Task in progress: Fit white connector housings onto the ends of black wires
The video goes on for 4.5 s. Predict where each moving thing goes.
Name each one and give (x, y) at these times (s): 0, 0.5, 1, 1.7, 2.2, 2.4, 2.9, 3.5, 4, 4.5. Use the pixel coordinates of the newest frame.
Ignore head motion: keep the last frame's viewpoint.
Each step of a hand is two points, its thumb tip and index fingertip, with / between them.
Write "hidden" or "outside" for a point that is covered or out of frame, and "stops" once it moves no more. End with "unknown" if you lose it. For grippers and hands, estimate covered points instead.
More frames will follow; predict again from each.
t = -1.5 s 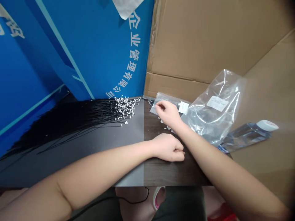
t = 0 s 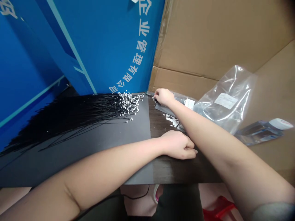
thin black wire: hidden (169, 79) (172, 113) (177, 164) (149, 152) (149, 152) (153, 154) (153, 155) (152, 155) (157, 153)
left hand: (198, 155)/(181, 152) (199, 158)/(183, 156) outside (171, 119)/(166, 120) (164, 113)/(160, 111) (163, 113)/(160, 114) (166, 116)/(161, 118) (168, 120)/(163, 123) (170, 123)/(169, 126) (170, 121)/(169, 122)
right hand: (156, 96)/(156, 98) (192, 32)/(181, 42) (183, 90)/(182, 98) (163, 111)/(163, 113) (172, 108)/(170, 111) (167, 114)/(165, 115) (161, 112)/(160, 113) (164, 115)/(162, 115) (172, 119)/(167, 117) (173, 114)/(171, 114)

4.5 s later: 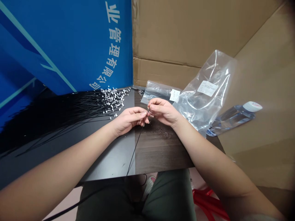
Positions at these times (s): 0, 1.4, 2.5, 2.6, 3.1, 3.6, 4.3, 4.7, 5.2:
thin black wire: (136, 147) (136, 148) (136, 148) (136, 148) (136, 148) (138, 147) (145, 150) stops
left hand: (147, 114)/(149, 116) (151, 116)/(147, 118) (150, 116)/(146, 118) (150, 117)/(146, 118) (149, 112)/(145, 115) (146, 108)/(143, 110) (150, 109)/(149, 109) (151, 107)/(150, 108) (149, 106)/(148, 108)
right hand: (149, 107)/(150, 107) (146, 105)/(145, 103) (145, 110)/(142, 110) (145, 109)/(142, 110) (143, 107)/(144, 106) (147, 103)/(150, 105) (153, 99)/(155, 102) (154, 98)/(156, 100) (155, 97)/(157, 100)

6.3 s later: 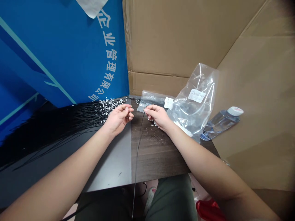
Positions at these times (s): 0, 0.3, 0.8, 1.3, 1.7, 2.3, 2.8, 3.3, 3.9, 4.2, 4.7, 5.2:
thin black wire: (136, 161) (136, 162) (132, 160) (133, 160) (134, 161) (138, 165) (139, 164) (142, 164) (150, 167) (152, 167) (154, 166) (156, 166)
small white connector housing: (130, 109) (130, 107) (138, 112) (139, 112) (139, 113) (139, 115) (139, 115) (136, 113) stops
left hand: (132, 109)/(130, 108) (132, 109)/(129, 108) (140, 113)/(137, 111) (140, 114)/(138, 112) (141, 115)/(139, 112) (141, 116)/(139, 119) (141, 117)/(138, 119) (136, 112)/(134, 114) (137, 114)/(136, 116) stops
right hand: (144, 110)/(146, 112) (142, 112)/(144, 113) (138, 113)/(139, 115) (138, 113)/(140, 115) (138, 113)/(141, 116) (141, 115)/(142, 117) (141, 116)/(141, 118) (137, 117)/(140, 119) (136, 123)/(139, 123) (136, 122)/(138, 123) (136, 121)/(138, 121) (137, 122)/(138, 120)

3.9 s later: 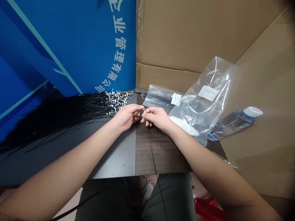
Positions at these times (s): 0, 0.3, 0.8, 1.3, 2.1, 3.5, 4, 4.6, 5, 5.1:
thin black wire: (153, 161) (155, 161) (158, 160) (159, 161) (165, 159) (169, 159) (170, 160) (172, 159) stops
right hand: (142, 116)/(144, 117) (142, 116)/(144, 117) (142, 115)/(144, 115) (143, 115)/(144, 114) (143, 114)/(145, 113) (143, 110)/(145, 112) (144, 110)/(145, 112) (146, 111)/(146, 112) stops

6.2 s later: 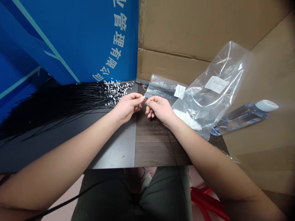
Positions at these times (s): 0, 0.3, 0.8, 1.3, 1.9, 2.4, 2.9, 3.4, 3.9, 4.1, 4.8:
thin black wire: (174, 153) (175, 154) (182, 152) stops

